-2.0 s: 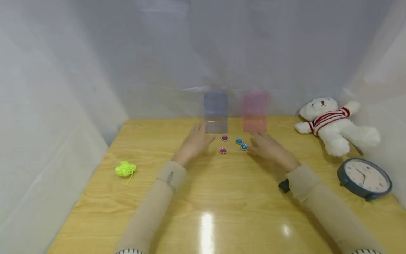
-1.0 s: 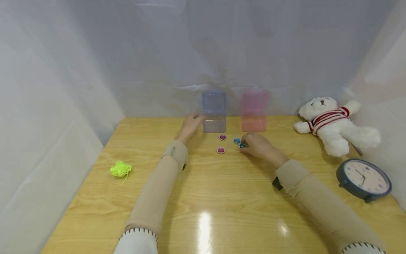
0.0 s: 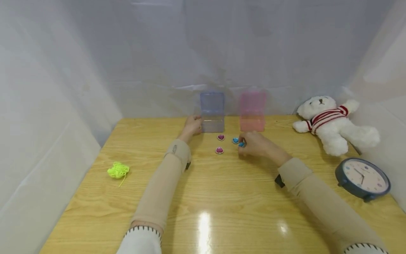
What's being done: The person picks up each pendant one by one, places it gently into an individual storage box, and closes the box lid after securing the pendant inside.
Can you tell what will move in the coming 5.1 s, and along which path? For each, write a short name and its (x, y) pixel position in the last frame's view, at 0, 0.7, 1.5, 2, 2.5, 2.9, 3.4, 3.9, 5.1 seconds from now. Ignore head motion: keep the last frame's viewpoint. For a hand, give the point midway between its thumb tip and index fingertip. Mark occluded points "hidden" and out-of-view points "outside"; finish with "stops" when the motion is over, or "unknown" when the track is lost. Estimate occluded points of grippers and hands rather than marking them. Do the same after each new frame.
blue heart pendant: (242, 145) (226, 127) (214, 121) (212, 120) (204, 130) stops
right hand: (234, 147) (219, 129) (206, 123) (204, 121) (203, 119) (211, 114) (224, 124) (227, 136) (228, 139)

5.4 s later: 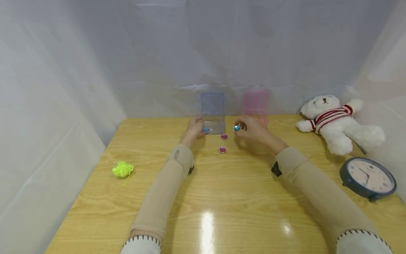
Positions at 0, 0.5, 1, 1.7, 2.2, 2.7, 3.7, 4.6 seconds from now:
blue heart pendant: (237, 128) (230, 117) (222, 115) (217, 117) (217, 127) stops
left hand: (198, 122) (197, 122) (197, 121) (199, 121) (200, 121) (199, 121) (215, 133) (220, 151)
right hand: (229, 131) (222, 119) (214, 116) (209, 118) (214, 113) (240, 100) (252, 115) (253, 117)

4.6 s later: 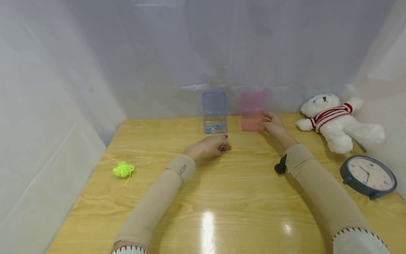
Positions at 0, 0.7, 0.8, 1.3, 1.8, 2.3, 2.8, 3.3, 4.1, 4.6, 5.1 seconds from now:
magenta heart pendant: (223, 149) (226, 143) (227, 142) (232, 131) (237, 123) (239, 118) (239, 123) (239, 128) stops
left hand: (221, 150) (224, 145) (225, 144) (229, 132) (234, 125) (234, 120) (240, 121) (233, 118) (221, 126) (219, 136) (222, 137)

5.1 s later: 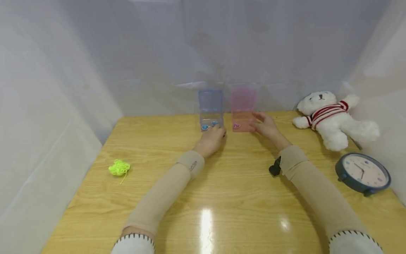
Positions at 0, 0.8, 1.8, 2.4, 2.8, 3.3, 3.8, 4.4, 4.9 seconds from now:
magenta heart pendant: (225, 135) (225, 133) (237, 116) (242, 116) (244, 121) stops
left hand: (218, 135) (220, 134) (234, 119) (236, 117) (238, 116) (230, 112) (227, 98) (229, 98) (231, 109)
right hand: (245, 117) (245, 117) (245, 117) (244, 118) (244, 118) (244, 118) (248, 99) (250, 97) (246, 109)

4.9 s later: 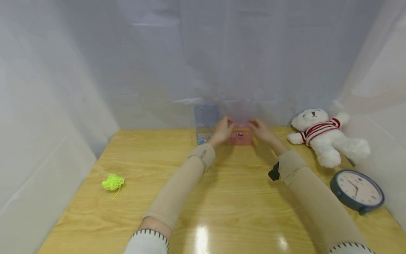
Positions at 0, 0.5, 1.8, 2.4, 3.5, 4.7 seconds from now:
left hand: (227, 123) (231, 128) (210, 111) (188, 113) (193, 119) (194, 129)
right hand: (243, 123) (243, 126) (242, 115) (212, 110) (209, 118) (206, 127)

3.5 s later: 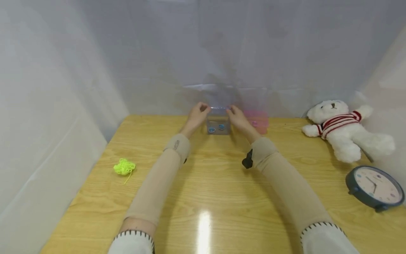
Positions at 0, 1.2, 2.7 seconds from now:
left hand: (204, 108) (205, 119) (206, 120)
right hand: (222, 108) (218, 117) (220, 118)

